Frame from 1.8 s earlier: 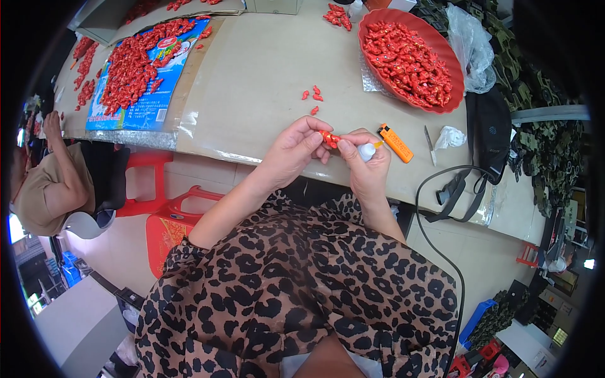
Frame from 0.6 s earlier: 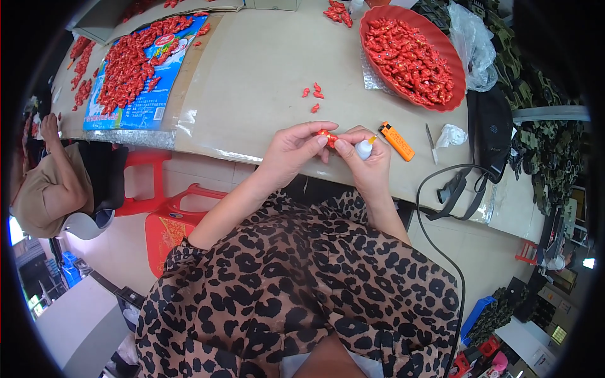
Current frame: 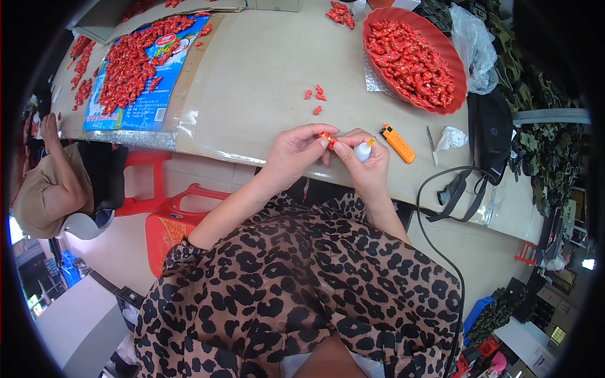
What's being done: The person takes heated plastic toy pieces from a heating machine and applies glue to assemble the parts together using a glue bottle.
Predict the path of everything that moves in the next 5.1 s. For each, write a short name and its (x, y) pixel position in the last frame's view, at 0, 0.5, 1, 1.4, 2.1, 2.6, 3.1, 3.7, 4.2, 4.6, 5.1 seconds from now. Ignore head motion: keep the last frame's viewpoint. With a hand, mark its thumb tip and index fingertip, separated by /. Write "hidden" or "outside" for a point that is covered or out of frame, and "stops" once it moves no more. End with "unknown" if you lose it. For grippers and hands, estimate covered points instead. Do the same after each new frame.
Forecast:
red plastic toy body: (326, 138) (323, 143) (321, 146) (323, 145) (333, 148) (332, 153) (329, 157) (333, 153) (335, 149) (335, 147) (335, 156)
small red plastic toy part: (333, 142) (330, 146) (328, 150) (331, 149) (336, 154) (339, 158) (336, 162) (340, 156) (342, 152) (343, 151) (342, 160)
white glue bottle with yellow nozzle: (363, 150) (360, 155) (357, 159) (361, 158) (365, 166) (367, 172) (363, 175) (367, 170) (370, 164) (371, 162) (370, 171)
left hand: (327, 143)/(339, 134) (325, 147)/(336, 139) (323, 151)/(335, 143) (326, 149)/(338, 142) (333, 151)/(346, 144) (334, 157)/(345, 151) (331, 161)/(343, 154) (335, 158)/(347, 149) (338, 154)/(348, 145) (337, 151)/(348, 141) (336, 160)/(348, 150)

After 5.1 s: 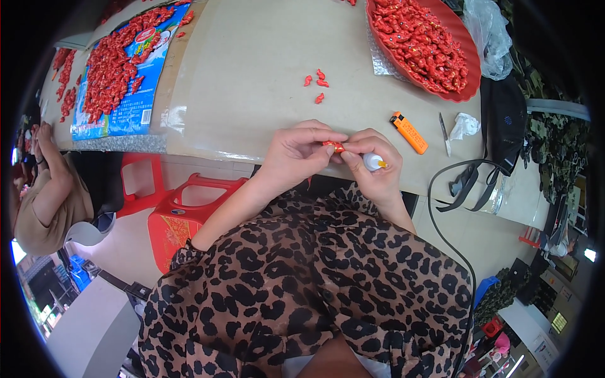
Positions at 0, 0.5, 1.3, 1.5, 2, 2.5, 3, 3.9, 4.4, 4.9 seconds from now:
red plastic toy body: (332, 146) (334, 140) (331, 139) (333, 130) (341, 117) (338, 113) (340, 118) (347, 100) (353, 93) (326, 100)
small red plastic toy part: (340, 149) (342, 144) (337, 137) (339, 130) (343, 119) (341, 118) (341, 122) (349, 96) (344, 90) (344, 90)
white glue bottle with yellow nozzle: (373, 162) (376, 157) (368, 153) (371, 141) (377, 126) (376, 122) (378, 120) (389, 96) (394, 90) (384, 108)
left hand: (333, 150)/(347, 138) (337, 148)/(350, 132) (336, 146)/(347, 134) (336, 136)/(346, 125) (336, 113)/(340, 113) (341, 117)/(342, 111) (342, 119)/(344, 115) (340, 101)/(341, 94) (347, 95)/(347, 89) (320, 106)/(322, 95)
right hand: (345, 154)/(348, 150) (349, 149)/(351, 145) (343, 147)/(346, 145) (348, 137)/(347, 135) (354, 120)/(352, 120) (355, 118)/(353, 117) (356, 120)/(354, 120) (368, 91)/(369, 93) (377, 87)/(377, 90) (378, 109)/(377, 98)

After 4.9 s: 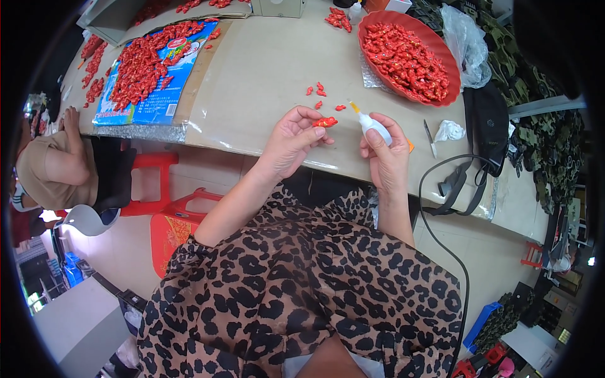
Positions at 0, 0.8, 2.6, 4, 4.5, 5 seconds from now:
red plastic toy body: (325, 123) (267, 166) (242, 184) (239, 188) (258, 169) (266, 143)
white glue bottle with yellow nozzle: (375, 130) (263, 148) (235, 176) (232, 177) (251, 157) (270, 128)
orange lighter: (410, 146) (376, 129) hidden hidden hidden (431, 114)
left hand: (320, 128)/(322, 118) (262, 167)/(271, 160) (239, 186)/(243, 186) (237, 188)/(241, 188) (254, 170)/(260, 169) (263, 144)/(272, 140)
right hand: (371, 132)/(370, 121) (374, 132)/(387, 121) (240, 149)/(252, 147) (237, 152)/(249, 151) (262, 132)/(276, 134) (431, 123)/(435, 120)

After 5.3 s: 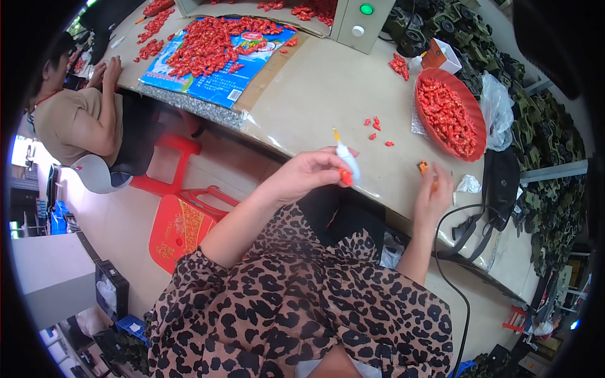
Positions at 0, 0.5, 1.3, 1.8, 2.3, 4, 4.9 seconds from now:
red plastic toy body: (345, 177) (409, 156) (377, 141) (381, 136) (370, 131) (380, 137) (380, 136)
white glue bottle with yellow nozzle: (348, 162) (411, 147) (430, 153) (431, 154) (425, 158) stops
orange lighter: (428, 176) (447, 180) stops
left hand: (343, 177)/(351, 176) (404, 155)/(412, 154) (375, 150)/(374, 137) (381, 147)/(379, 133) (372, 144)/(370, 127) (381, 146)/(380, 129) (381, 144)/(380, 127)
right hand: (426, 172)/(433, 165) (417, 164)/(415, 152) (442, 154)/(437, 147) (436, 157)/(435, 147) (429, 161)/(432, 152) (425, 160)/(430, 153) (422, 158)/(428, 153)

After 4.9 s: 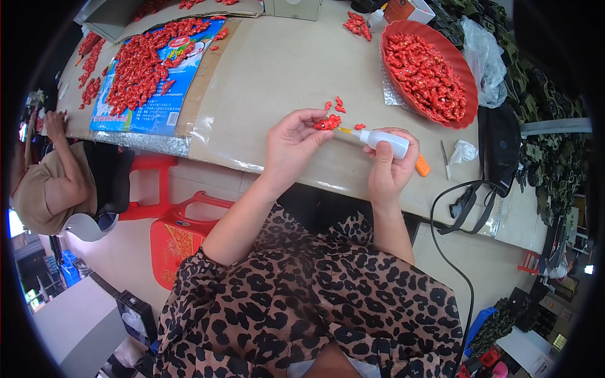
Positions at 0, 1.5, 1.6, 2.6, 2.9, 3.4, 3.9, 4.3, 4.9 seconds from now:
red plastic toy body: (328, 124) (315, 135) (314, 135) (320, 133) (324, 131) (324, 128) stops
white glue bottle with yellow nozzle: (386, 143) (373, 141) (373, 141) (377, 142) (385, 138) (387, 142) (387, 139) (388, 141) (398, 130)
left hand: (331, 134)/(327, 113) (308, 123)/(322, 133) (308, 124)/(322, 134) (312, 123)/(326, 127) (315, 128)/(323, 124) (318, 132)/(323, 122) (323, 135)/(324, 121) (324, 136)/(324, 121) (314, 122)/(325, 117)
right hand: (383, 144)/(393, 134) (370, 139)/(379, 131) (371, 139)/(379, 131) (376, 140)/(383, 133) (385, 137)/(389, 130) (386, 139)/(390, 133) (391, 135)/(391, 132) (392, 137)/(391, 132) (393, 136)/(398, 116)

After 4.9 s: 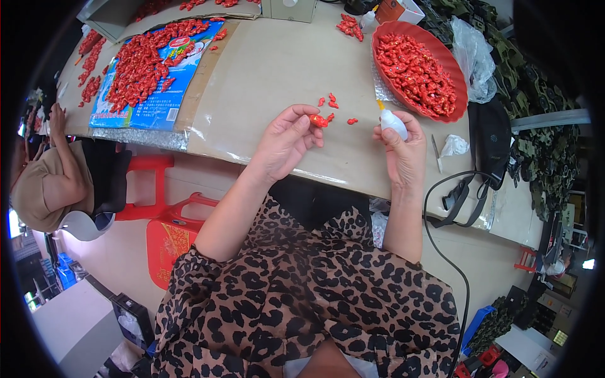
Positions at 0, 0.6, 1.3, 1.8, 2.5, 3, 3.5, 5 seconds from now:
red plastic toy body: (319, 121) (320, 122) (324, 127) (331, 143) (334, 144) (334, 140) (336, 142) (331, 154)
small red plastic toy part: (352, 121) (352, 121) (366, 116) (344, 142) (342, 144) (340, 141) (341, 142) (336, 151)
white glue bottle with yellow nozzle: (392, 126) (387, 124) (385, 138) (371, 156) (371, 156) (368, 155) (367, 157) (362, 168)
left hand: (306, 117)/(317, 113) (310, 115)/(322, 112) (314, 122)/(325, 119) (320, 137)/(333, 135) (325, 137)/(335, 135) (326, 139)/(338, 131) (330, 143)/(341, 132) unknown
right hand: (386, 132)/(392, 111) (369, 126)/(374, 113) (371, 122)/(368, 122) (351, 145)/(347, 148) (347, 147)/(347, 151) (346, 143)/(346, 148) (346, 143)/(347, 147) (340, 155)/(343, 162)

